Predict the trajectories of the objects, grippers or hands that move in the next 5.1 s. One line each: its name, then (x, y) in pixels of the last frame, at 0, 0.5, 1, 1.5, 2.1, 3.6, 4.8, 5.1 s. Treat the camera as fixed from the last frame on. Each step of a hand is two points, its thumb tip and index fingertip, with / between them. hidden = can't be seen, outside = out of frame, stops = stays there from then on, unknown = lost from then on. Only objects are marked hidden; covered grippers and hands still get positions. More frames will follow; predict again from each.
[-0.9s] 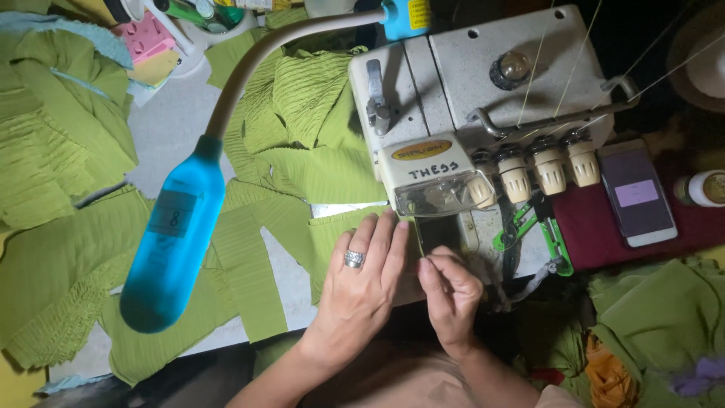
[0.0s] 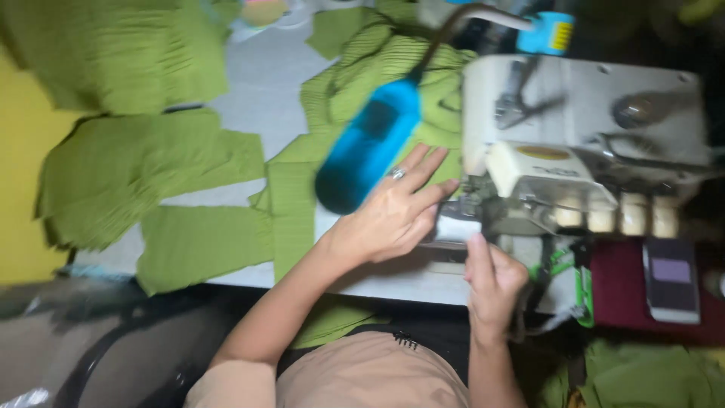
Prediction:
green ruched fabric piece: (142, 159) (153, 146) (373, 325) (444, 237) (415, 214) (415, 214) hidden hidden
smooth green fabric band: hidden hidden hidden hidden hidden (397, 221) (463, 229) (462, 234)
left hand: (428, 202)/(449, 179) (198, 152)/(184, 151) (403, 319)/(389, 298) (417, 220)/(426, 201) (419, 311)/(411, 300) (275, 220)/(257, 191) (462, 208)/(450, 208) (458, 216)/(445, 214)
right hand: (478, 236)/(469, 280) (460, 271)/(455, 309) (379, 324)/(384, 305) (458, 253)/(488, 222) (448, 301)/(455, 287) (508, 257)/(485, 243) (493, 261)/(466, 263) (471, 257)/(461, 269)

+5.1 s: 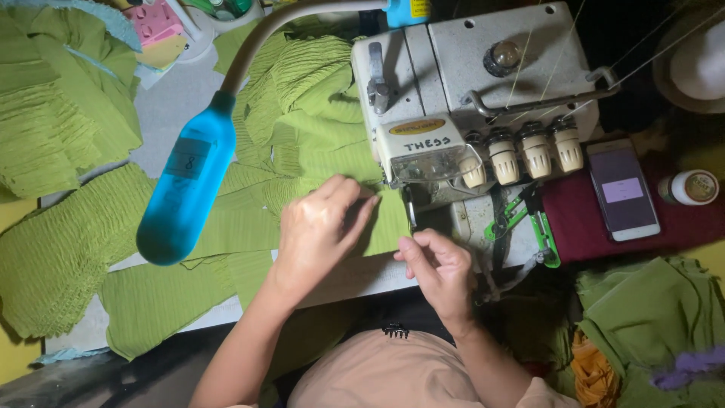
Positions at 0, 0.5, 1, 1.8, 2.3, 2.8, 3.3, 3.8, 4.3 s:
smooth green fabric band: (379, 221) (373, 232) (375, 216) (355, 174) (329, 148) stops
green ruched fabric piece: (68, 238) (68, 238) (68, 238) (68, 238) (68, 238) (68, 238) (90, 218) (99, 217) (43, 206)
bunch of sewn green fabric: (304, 102) (304, 102) (304, 102) (300, 91) (277, 92) (269, 82) stops
left hand: (372, 204)/(361, 206) (374, 212)/(356, 213) (380, 202)/(381, 201) (355, 151)/(345, 154) (284, 184)/(271, 169) (172, 93)/(156, 59) (98, 201)/(108, 205) (91, 213)/(87, 206) (35, 246)/(11, 233)
right hand: (401, 239)/(396, 253) (403, 253)/(398, 276) (410, 245)/(406, 269) (406, 203)/(410, 246) (416, 237)/(423, 276) (422, 252)/(422, 285) (390, 262)/(397, 296) (402, 263)/(407, 297) (399, 259)/(406, 294)

